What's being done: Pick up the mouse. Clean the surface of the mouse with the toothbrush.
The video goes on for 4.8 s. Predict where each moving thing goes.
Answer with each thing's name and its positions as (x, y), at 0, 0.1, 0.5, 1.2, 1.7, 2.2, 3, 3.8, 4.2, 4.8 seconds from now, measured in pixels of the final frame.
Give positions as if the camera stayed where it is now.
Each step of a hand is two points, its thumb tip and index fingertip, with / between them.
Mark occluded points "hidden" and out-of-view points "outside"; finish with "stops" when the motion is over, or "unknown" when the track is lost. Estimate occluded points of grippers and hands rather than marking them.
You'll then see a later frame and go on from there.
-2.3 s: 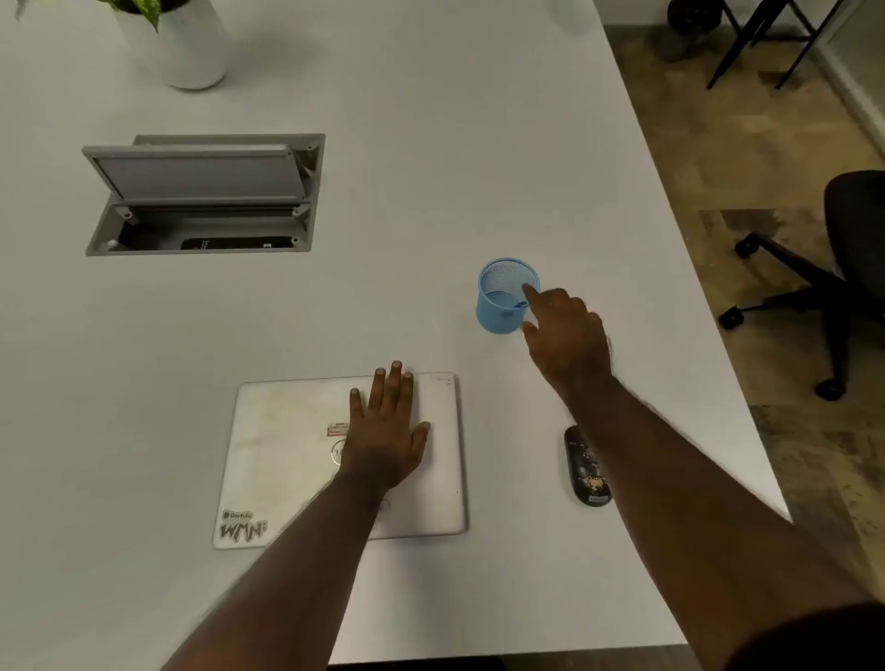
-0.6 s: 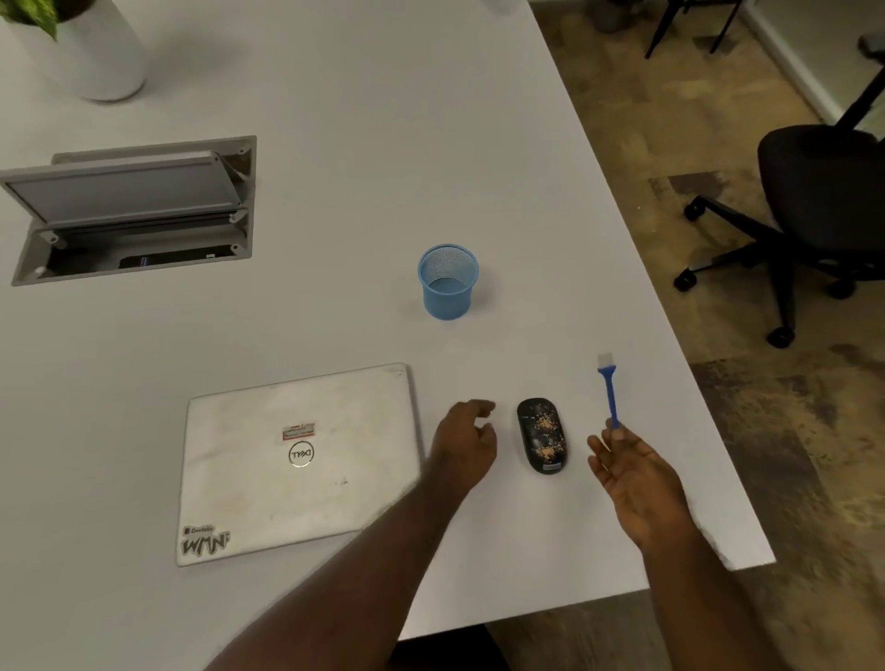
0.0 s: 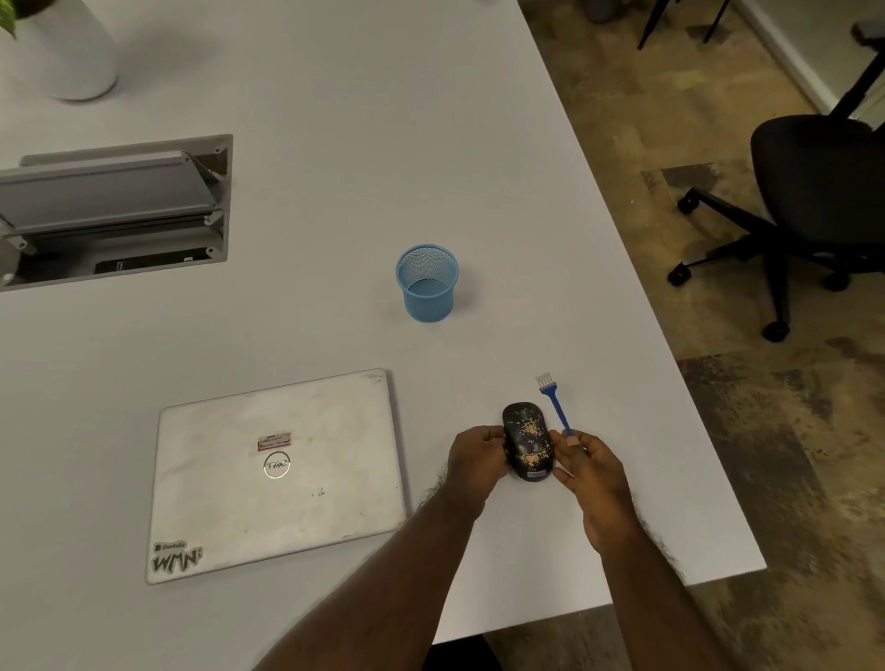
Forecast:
small blue toothbrush: (559, 410) (557, 409) (555, 410) (584, 439) (712, 653) outside outside outside outside outside
black computer mouse: (527, 440) (527, 441) (528, 440) (544, 463) (569, 534) outside outside outside outside outside
left hand: (499, 448)/(517, 441) (499, 442)/(519, 439) (505, 427)/(521, 437) (519, 449)/(547, 450) (545, 511)/(585, 528) (603, 669)/outside outside outside outside outside
right hand: (567, 438)/(560, 431) (566, 437)/(557, 430) (569, 439)/(558, 431) (602, 475)/(587, 467) outside/(720, 667) outside outside outside outside outside

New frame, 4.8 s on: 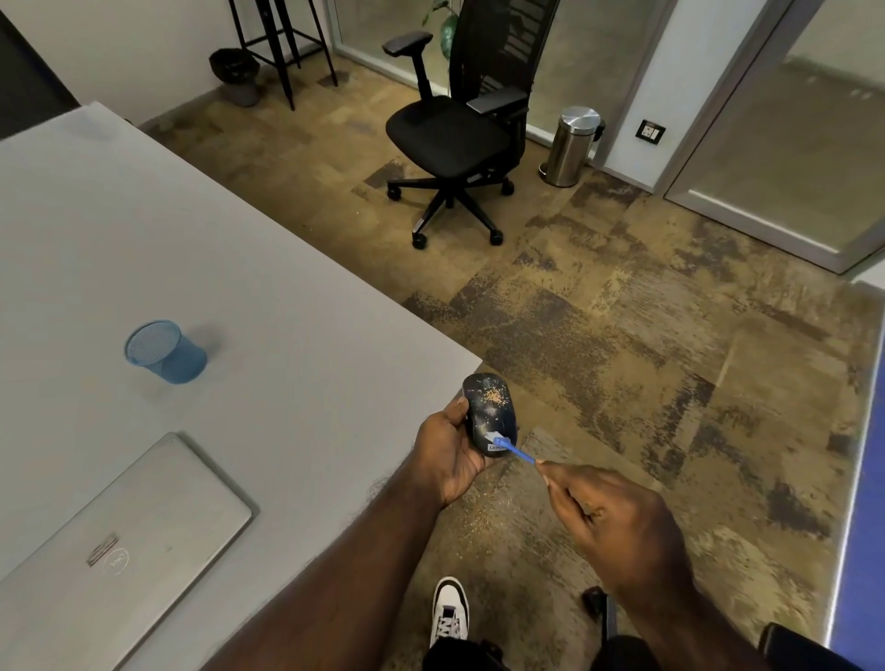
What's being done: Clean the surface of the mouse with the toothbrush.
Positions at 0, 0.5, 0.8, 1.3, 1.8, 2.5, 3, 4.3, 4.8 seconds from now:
small blue toothbrush: (526, 458) (530, 467) (543, 446) (544, 422) (550, 433) (575, 426) (556, 417) (557, 432) (565, 423)
black computer mouse: (489, 414) (489, 407) (491, 407) (501, 413) (505, 423) (506, 423) (508, 425) stops
left hand: (467, 402)/(497, 401) (465, 399)/(493, 398) (469, 397)/(498, 395) (479, 401)/(506, 399) (482, 412)/(513, 410) (482, 410)/(514, 409) (482, 412)/(516, 412) (482, 414)/(510, 412) (488, 417)/(514, 412)
right hand: (553, 489)/(544, 466) (554, 500)/(548, 476) (567, 478)/(561, 456) (563, 451)/(560, 427) (572, 451)/(567, 433) (600, 454)/(594, 433) (581, 448)/(571, 422) (579, 456)/(569, 440) (587, 431)/(576, 418)

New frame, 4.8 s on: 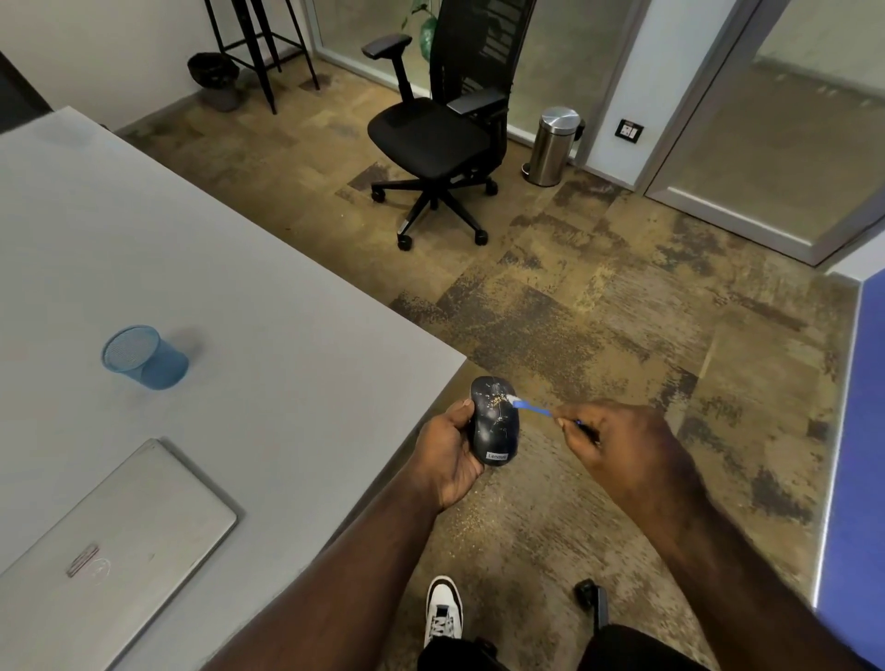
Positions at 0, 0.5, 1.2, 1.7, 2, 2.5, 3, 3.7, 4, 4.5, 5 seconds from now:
small blue toothbrush: (543, 412) (546, 428) (543, 400) (541, 417) (555, 425) (544, 427) (527, 424) (546, 411) (569, 395) (552, 403) (543, 406)
black computer mouse: (494, 421) (487, 419) (494, 417) (485, 409) (478, 403) (478, 403) (494, 416) stops
left hand: (470, 410)/(496, 405) (463, 409)/(492, 405) (469, 407)/(498, 401) (462, 399)/(491, 395) (454, 393)/(480, 387) (456, 392)/(482, 387) (474, 414)/(501, 403) (477, 419)/(504, 416) (474, 417)/(501, 412) stops
right hand: (564, 420)/(554, 407) (563, 427)/(553, 415) (564, 405)/(554, 392) (563, 430)/(549, 412) (576, 441)/(566, 423) (567, 432)/(558, 420) (548, 428)/(538, 417) (568, 419)/(561, 408) (590, 404)/(587, 390) (577, 414)/(570, 403) (571, 425)/(560, 409)

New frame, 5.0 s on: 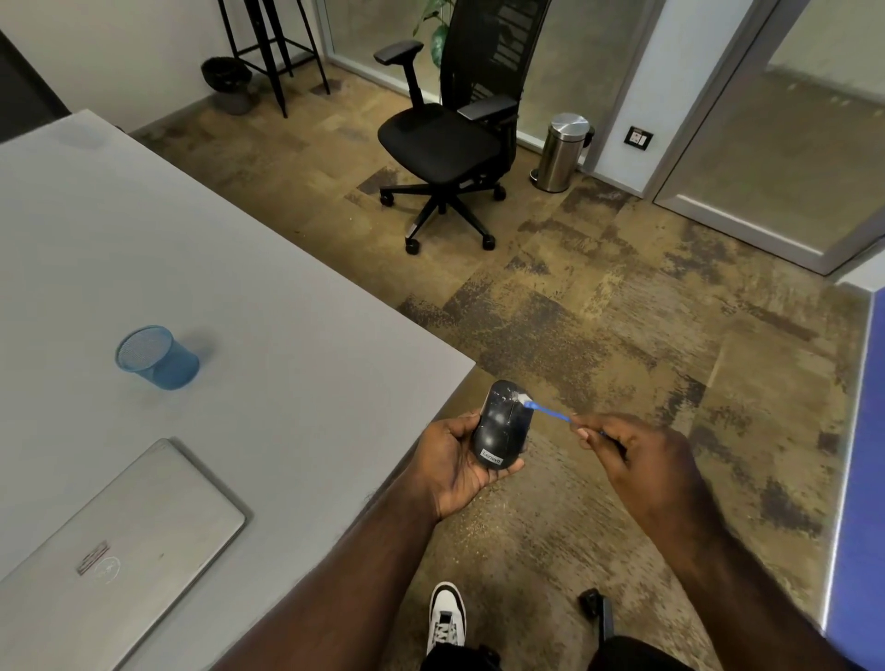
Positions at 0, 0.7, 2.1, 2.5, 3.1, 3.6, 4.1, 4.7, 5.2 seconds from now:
small blue toothbrush: (556, 414) (554, 406) (550, 452) (532, 454) (555, 442) (552, 448) (583, 400) (551, 430) (533, 454)
right hand: (585, 433)/(573, 417) (585, 418)/(573, 402) (582, 457)/(570, 444) (560, 484)/(544, 463) (589, 455)/(577, 438) (585, 454)/(573, 443) (615, 413)/(605, 400) (592, 451)/(579, 432) (571, 473)/(558, 459)

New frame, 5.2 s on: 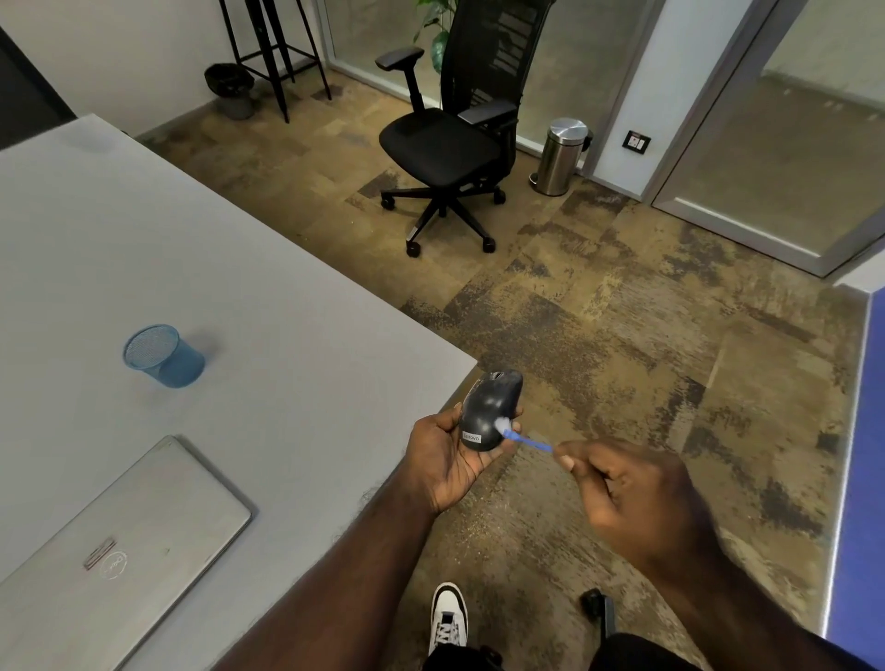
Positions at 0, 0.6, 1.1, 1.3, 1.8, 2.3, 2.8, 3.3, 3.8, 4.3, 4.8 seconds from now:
small blue toothbrush: (536, 444) (576, 397) (572, 406) (599, 390) (561, 410) (542, 405) (541, 439) (532, 463) (531, 440) (531, 446) (575, 380)
black computer mouse: (491, 410) (499, 417) (504, 422) (506, 423) (505, 420) (513, 424) (504, 421) (498, 414) (492, 411) (497, 406) (517, 423)
left hand: (471, 414)/(504, 404) (478, 416)/(513, 408) (484, 420)/(518, 415) (482, 422)/(514, 416) (481, 418)/(508, 411) (493, 427)/(517, 412) (488, 425)/(507, 407) (483, 421)/(497, 401) (481, 416)/(491, 396) (484, 412)/(497, 392) (504, 428)/(520, 408)
right hand: (573, 462)/(561, 448) (614, 409)/(602, 397) (609, 414)/(598, 403) (629, 399)/(623, 385) (593, 421)/(581, 408) (565, 421)/(555, 404) (570, 446)/(555, 434) (566, 479)/(549, 460) (568, 468)/(552, 446) (571, 470)/(554, 447) (601, 383)/(592, 374)

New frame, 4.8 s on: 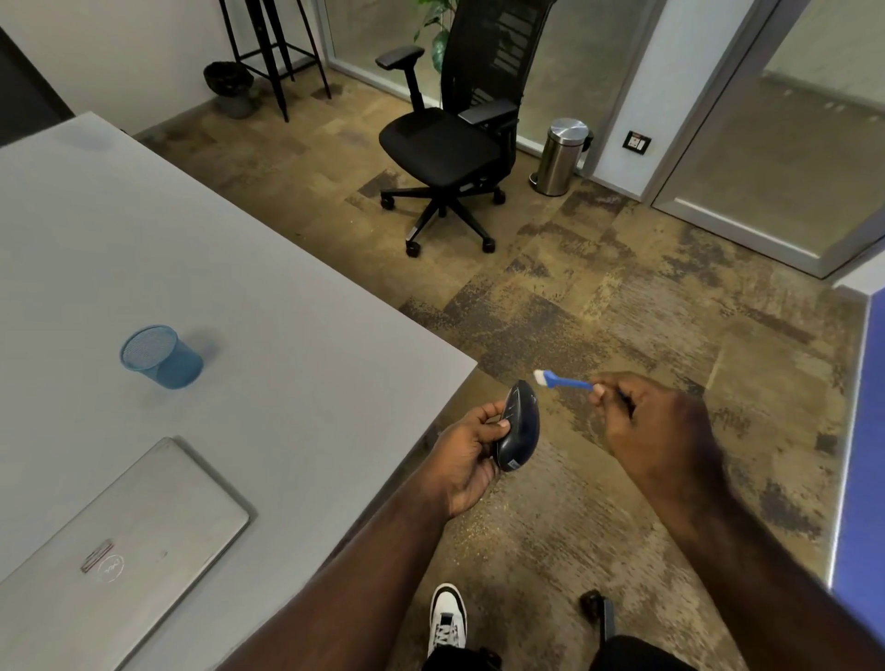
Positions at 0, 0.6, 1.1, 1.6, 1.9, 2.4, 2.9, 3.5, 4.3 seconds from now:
small blue toothbrush: (577, 383) (566, 397) (576, 384) (609, 371) (592, 385) (551, 416) (561, 387) (573, 377) (581, 365)
black computer mouse: (517, 426) (524, 429) (527, 429) (524, 428) (521, 423) (504, 412) (509, 410) (515, 411) (516, 417)
left hand: (505, 431)/(521, 411) (508, 432)/(526, 411) (512, 434)/(529, 411) (509, 434)/(526, 411) (500, 429)/(523, 408) (485, 414)/(513, 394) (492, 411)/(520, 395) (497, 412)/(525, 398) (497, 415)/(525, 401)
right hand: (603, 386)/(593, 377) (597, 387)/(586, 383) (605, 378)/(598, 376) (634, 361)/(622, 362) (624, 376)/(609, 374) (586, 412)/(570, 403) (592, 396)/(579, 384) (612, 375)/(596, 366) (619, 366)/(605, 355)

